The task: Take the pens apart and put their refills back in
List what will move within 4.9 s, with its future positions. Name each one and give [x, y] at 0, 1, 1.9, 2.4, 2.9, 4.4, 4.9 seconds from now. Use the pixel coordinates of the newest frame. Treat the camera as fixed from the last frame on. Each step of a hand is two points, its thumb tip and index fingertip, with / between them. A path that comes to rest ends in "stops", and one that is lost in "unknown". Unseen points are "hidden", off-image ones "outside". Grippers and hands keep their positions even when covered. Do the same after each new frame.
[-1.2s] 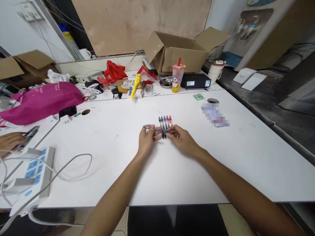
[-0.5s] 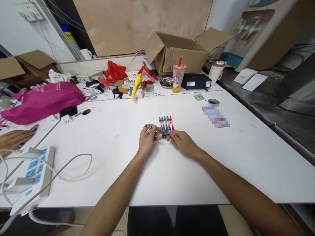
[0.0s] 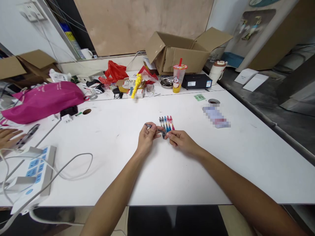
red gel pen: [172, 124] [173, 126] [162, 123] [160, 129] [160, 129] [157, 128] [155, 127]
left hand: [157, 125]/[155, 126] [157, 125]/[154, 122] [159, 117]/[160, 119] [155, 123]/[156, 126] [154, 123]/[156, 126] [148, 122]/[150, 126] [147, 121]/[149, 126]
right hand: [167, 134]/[166, 141] [175, 133]/[178, 137] [171, 131]/[173, 133] [169, 133]/[170, 138] [170, 131]/[170, 126] [171, 131]/[170, 130] [172, 128]/[172, 130]

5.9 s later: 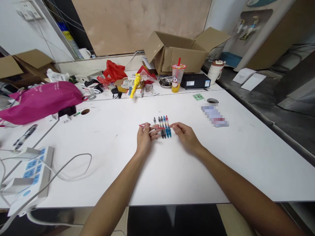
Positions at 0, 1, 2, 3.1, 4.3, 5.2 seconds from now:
red gel pen: [154, 127] [159, 130] [158, 130] [158, 132] [173, 123] [173, 123]
red pen with blue grip: [169, 127] [169, 127] [169, 127] [169, 127] [169, 127] [159, 130]
left hand: [149, 122]/[150, 126] [156, 124]/[157, 128] [155, 123]/[155, 127] [157, 124]/[150, 116] [152, 123]/[154, 130] [156, 124]/[158, 126]
right hand: [173, 126]/[170, 130] [169, 132]/[168, 135] [168, 132]/[169, 138] [164, 143]/[171, 149] [171, 134]/[166, 130] [167, 133]/[165, 140]

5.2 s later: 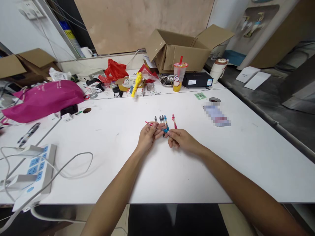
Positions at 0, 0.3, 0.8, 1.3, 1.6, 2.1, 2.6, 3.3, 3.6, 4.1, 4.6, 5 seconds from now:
red pen with blue grip: [159, 128] [161, 127] [160, 127] [161, 126] [152, 124] [155, 124] [157, 125] [154, 124] [156, 124] [158, 126] stops
left hand: [157, 123]/[158, 125] [156, 122]/[157, 124] [156, 122]/[157, 125] [150, 122]/[152, 125] [145, 121]/[147, 123] [150, 120]/[150, 122] [154, 121]/[155, 123] [149, 120]/[150, 121] [152, 120]/[152, 123] [153, 121]/[152, 123] [160, 124]/[159, 126] [156, 123]/[155, 126]
right hand: [168, 132]/[166, 140] [169, 130]/[168, 131] [170, 129]/[170, 125] [171, 128]/[171, 126] [180, 120]/[178, 121] [180, 121]/[176, 118] [172, 126]/[172, 130] [174, 125]/[175, 130] [177, 121]/[172, 127] [172, 130]/[170, 127] [172, 130]/[171, 135] [170, 130]/[171, 132]

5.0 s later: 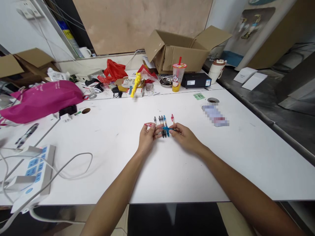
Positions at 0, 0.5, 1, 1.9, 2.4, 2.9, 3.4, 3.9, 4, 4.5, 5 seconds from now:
red pen with blue grip: [159, 127] [159, 128] [158, 129] [172, 125] stops
blue gel pen: [166, 126] [166, 126] [166, 126] [166, 126] [166, 126] [170, 124] [158, 128] stops
left hand: [156, 123]/[155, 126] [155, 123]/[154, 126] [153, 123]/[147, 119] [153, 125]/[153, 122] [154, 126]/[155, 125] [154, 126]/[154, 125] [153, 121]/[153, 121] [157, 123]/[155, 125] stops
right hand: [170, 131]/[171, 132] [168, 132]/[169, 135] [167, 133]/[166, 136] [171, 132]/[179, 141] [169, 138]/[165, 129] [173, 127]/[168, 123] [171, 133]/[166, 131] [167, 134]/[170, 141] [168, 132]/[168, 139] [169, 130]/[169, 127] [170, 130]/[168, 129]

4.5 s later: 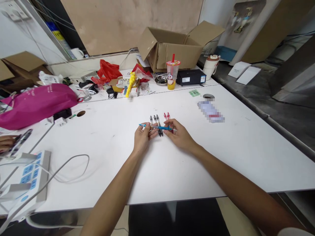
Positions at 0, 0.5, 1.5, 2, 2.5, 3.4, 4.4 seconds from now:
blue gel pen: [156, 127] [156, 126] [148, 124] [144, 123] [153, 126] [151, 126] [157, 127]
left hand: [151, 122]/[150, 125] [146, 122]/[149, 126] [143, 120]/[143, 123] [139, 119]/[140, 123] [150, 121]/[149, 124] [146, 121]/[145, 124] [151, 123]/[150, 126]
right hand: [164, 129]/[164, 126] [165, 129]/[164, 128] [168, 124]/[168, 128] [169, 124]/[170, 127] [167, 126]/[167, 131] [167, 129]/[164, 127] [165, 129]/[166, 129]

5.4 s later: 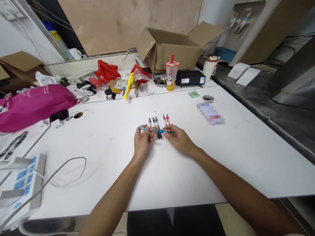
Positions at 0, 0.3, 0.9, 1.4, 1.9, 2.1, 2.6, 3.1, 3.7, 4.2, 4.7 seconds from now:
blue gel pen: [156, 130] [151, 132] [147, 135] [146, 138] [158, 129] [161, 129] [158, 128] stops
black gel pen: [159, 127] [159, 127] [159, 127] [159, 127] [159, 127] [159, 127] [159, 127] [159, 128] [152, 127] [154, 131] [153, 130]
left hand: [150, 126]/[147, 127] [149, 126]/[148, 128] [149, 127]/[147, 128] [145, 126]/[141, 120] [148, 126]/[145, 120] [147, 127]/[148, 124] [157, 138]/[160, 127] [156, 137]/[160, 129] [148, 126]/[150, 124] [150, 126]/[151, 128] [150, 125]/[151, 127]
right hand: [164, 133]/[164, 133] [164, 133]/[166, 137] [161, 135]/[162, 143] [163, 134]/[164, 140] [163, 137]/[170, 145] [166, 134]/[170, 142] [161, 141]/[155, 133] [161, 137]/[157, 134] [167, 133]/[162, 132] [162, 136]/[163, 141] [163, 132]/[163, 130]

